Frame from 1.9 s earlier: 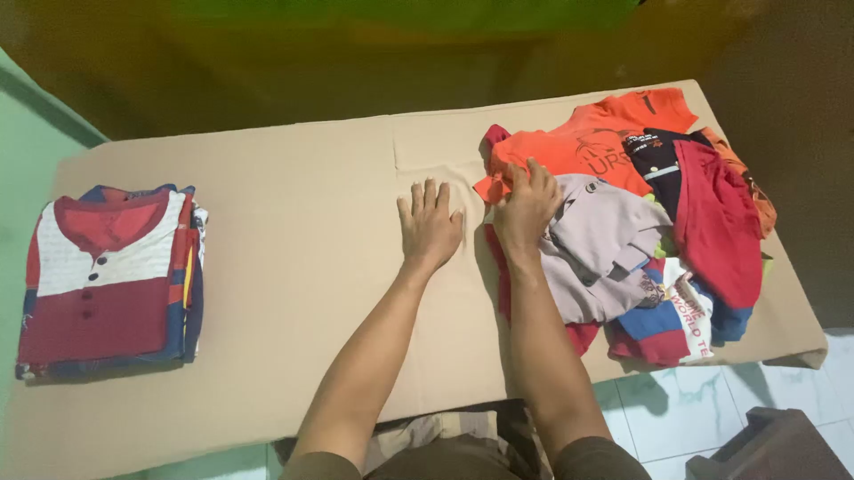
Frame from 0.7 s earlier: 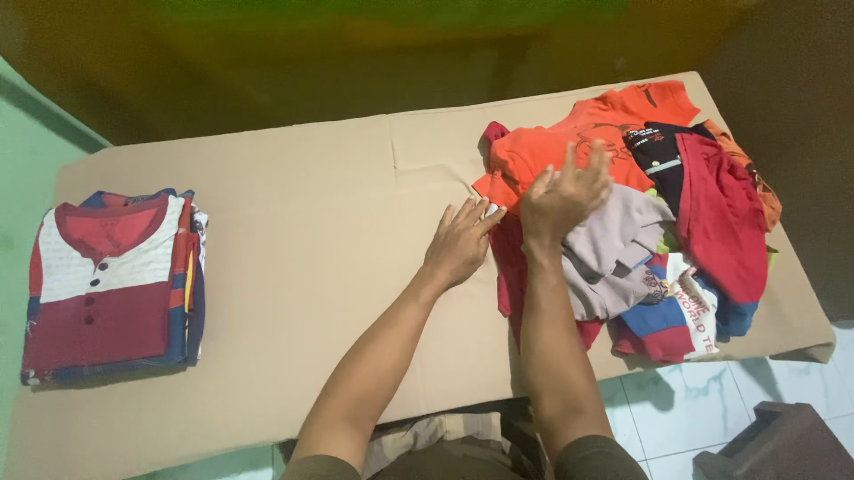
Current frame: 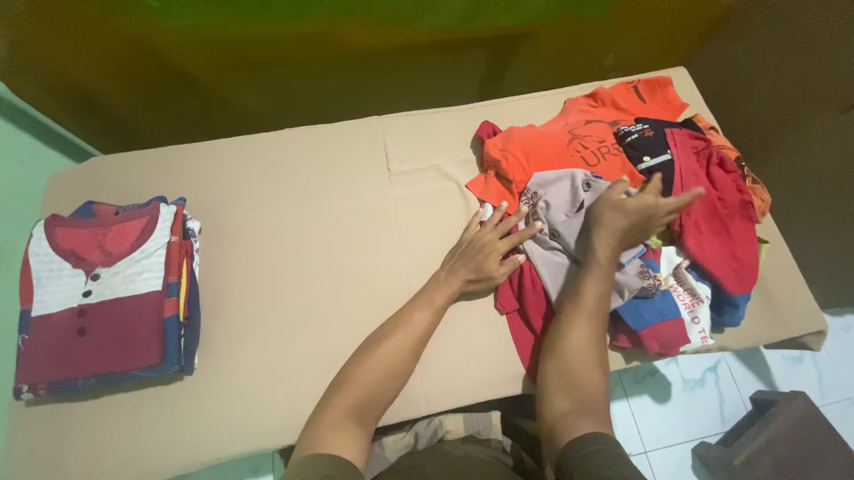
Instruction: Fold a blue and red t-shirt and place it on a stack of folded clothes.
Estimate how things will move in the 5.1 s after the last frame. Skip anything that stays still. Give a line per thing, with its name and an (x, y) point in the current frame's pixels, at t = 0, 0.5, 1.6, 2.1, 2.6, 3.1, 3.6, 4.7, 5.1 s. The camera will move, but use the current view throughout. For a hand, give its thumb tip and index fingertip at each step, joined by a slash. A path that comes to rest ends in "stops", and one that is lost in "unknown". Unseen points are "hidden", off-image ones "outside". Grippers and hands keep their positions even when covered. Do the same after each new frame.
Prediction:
blue and red hooded shirt: (707, 251) (709, 250) (703, 253) (614, 234) (586, 228) (565, 232) (512, 239) (456, 242) (458, 249)
left hand: (523, 260)/(540, 228) (525, 262)/(541, 229) (525, 264)/(540, 232) (453, 191)/(486, 196) (429, 189)/(433, 187) (389, 180)/(394, 177) (331, 181)/(340, 183) (302, 221)/(282, 206) (439, 215)/(430, 212)
right hand: (624, 184)/(658, 178) (645, 193)/(661, 191) (598, 180)/(591, 173) (473, 207)/(467, 208) (440, 225)/(442, 209) (444, 214)/(443, 199) (427, 238)/(436, 207) (467, 202)/(469, 190) (491, 233)/(499, 201)

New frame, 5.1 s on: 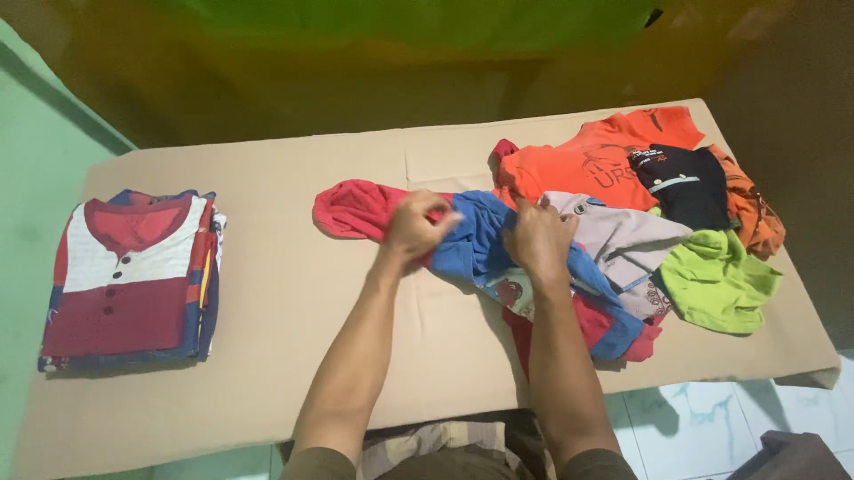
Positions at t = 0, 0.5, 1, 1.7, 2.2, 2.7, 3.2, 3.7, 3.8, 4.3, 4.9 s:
blue and red hooded shirt: (478, 247) (479, 244) (431, 235) (393, 241) (399, 235) (406, 236) (401, 236) (397, 229) stops
left hand: (459, 215)/(451, 212) (443, 230)/(447, 222) (333, 171)/(341, 192) (227, 195)/(264, 214) (307, 190)/(292, 194) (413, 243)/(404, 224) (376, 235)/(377, 225) (388, 242)/(385, 239) (403, 248)/(403, 238) (439, 244)/(438, 239) (433, 234)/(434, 227)
right hand: (508, 236)/(517, 206) (508, 203)/(509, 191) (461, 186)/(463, 175) (424, 210)/(420, 200) (436, 211)/(443, 185) (446, 198)/(444, 186) (446, 197)/(450, 196) (458, 193)/(461, 175) (458, 194)/(459, 177) (466, 223)/(461, 179) (464, 223)/(470, 181)

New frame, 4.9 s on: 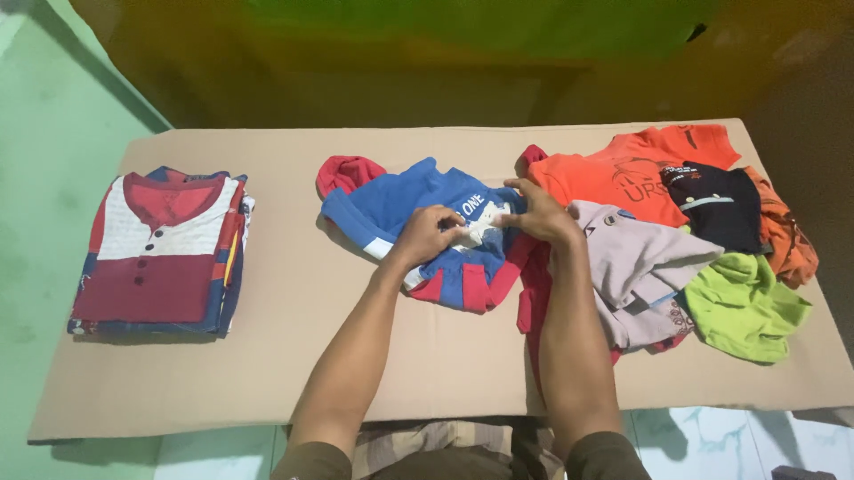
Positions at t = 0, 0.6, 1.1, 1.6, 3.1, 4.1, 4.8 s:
blue and red hooded shirt: (424, 220) (429, 219) (424, 223) (413, 221) (408, 213) (399, 216) (380, 209)
left hand: (463, 232)/(465, 225) (396, 195)/(381, 188) (358, 195)/(343, 165) (315, 176)/(309, 176) (300, 166)/(296, 169) (283, 190)/(276, 187) (235, 171)/(229, 159)
right hand: (495, 223)/(504, 183) (497, 207)/(502, 186) (500, 205)/(506, 190) (513, 193)/(514, 177) (508, 197)/(516, 171) (507, 193)/(515, 175) (499, 190)/(510, 168)

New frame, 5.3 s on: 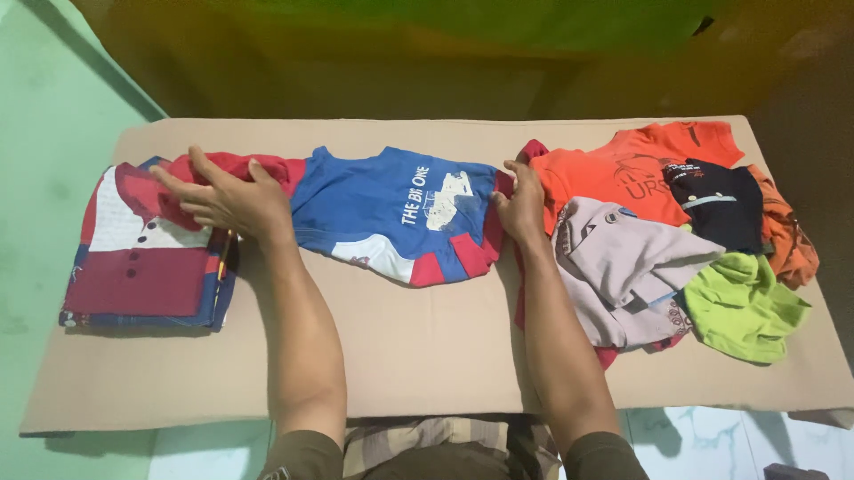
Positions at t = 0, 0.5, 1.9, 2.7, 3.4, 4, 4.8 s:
blue and red hooded shirt: (376, 207) (379, 209) (384, 225) (389, 219) stops
left hand: (250, 162)/(194, 148) (377, 219)/(377, 207) (323, 156)/(321, 142) (392, 143)/(391, 120) (367, 140)/(361, 126) (313, 172)/(294, 164) (279, 152)/(285, 158)
right hand: (493, 192)/(506, 162) (454, 254)/(451, 234) (482, 192)/(493, 174) (497, 169)/(503, 150) (495, 169)/(503, 151) (493, 174)/(497, 158) (495, 174)/(498, 157)

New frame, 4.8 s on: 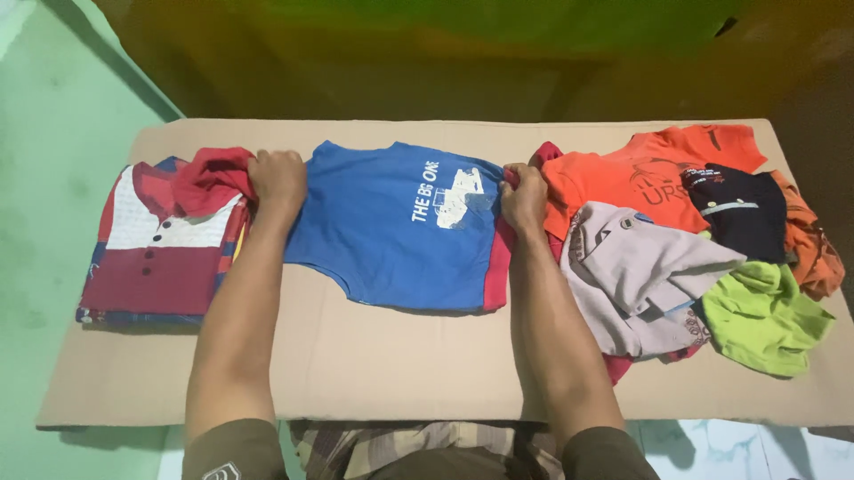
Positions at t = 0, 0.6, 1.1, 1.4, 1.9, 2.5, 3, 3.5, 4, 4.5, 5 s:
blue and red hooded shirt: (390, 227) (388, 227) (391, 224) (394, 223) (393, 223) (394, 224) (385, 236) (379, 238) stops
left hand: (284, 163)/(290, 169) (315, 155)/(310, 156) (329, 144)/(316, 129) (401, 154)/(399, 133) (403, 148)/(406, 140) (396, 147)/(401, 140) (377, 186)/(381, 177) (332, 165)/(333, 160) (307, 162)/(316, 159) (310, 170)/(314, 159) (312, 163)/(308, 178)
right hand: (502, 184)/(505, 167) (500, 185)/(503, 168) (502, 183)/(509, 167) (499, 183)/(516, 148) (508, 185)/(505, 171) (498, 180)/(494, 167) (492, 195)/(492, 194) (466, 202)/(467, 193) (418, 220)/(409, 214) (424, 227)/(410, 218) (420, 214)/(414, 209)

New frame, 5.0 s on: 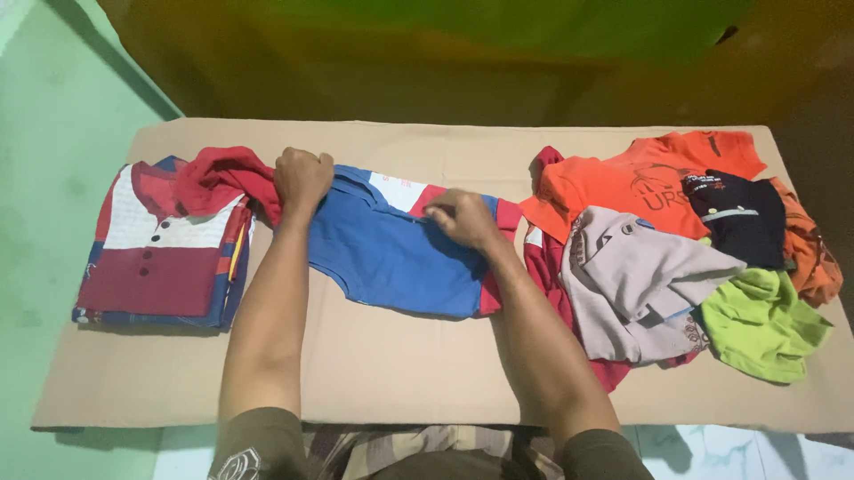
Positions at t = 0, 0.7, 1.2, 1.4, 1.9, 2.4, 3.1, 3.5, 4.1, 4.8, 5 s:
blue and red hooded shirt: (387, 237) (387, 233) (384, 236) (385, 239) (383, 236) (386, 234) (381, 226) (385, 226) (387, 221) (387, 215) (386, 214)
left hand: (321, 158)/(316, 172) (301, 161)/(303, 159) (380, 175)/(368, 153) (388, 191)/(376, 165) (390, 187)/(378, 170) (387, 188)/(378, 172) (438, 253)/(431, 260) (398, 248)/(401, 242) (391, 239)/(394, 226) (391, 232)/(387, 221) (366, 205)/(362, 204)
right hand: (428, 210)/(422, 205) (485, 203)/(488, 197) (489, 213)/(493, 208) (487, 216)/(490, 208) (455, 230)/(460, 222) (438, 270)/(444, 256) (444, 294)/(445, 284) (463, 263)/(468, 256) (474, 263)/(484, 242) (432, 251)/(433, 240) (424, 259)/(415, 236)

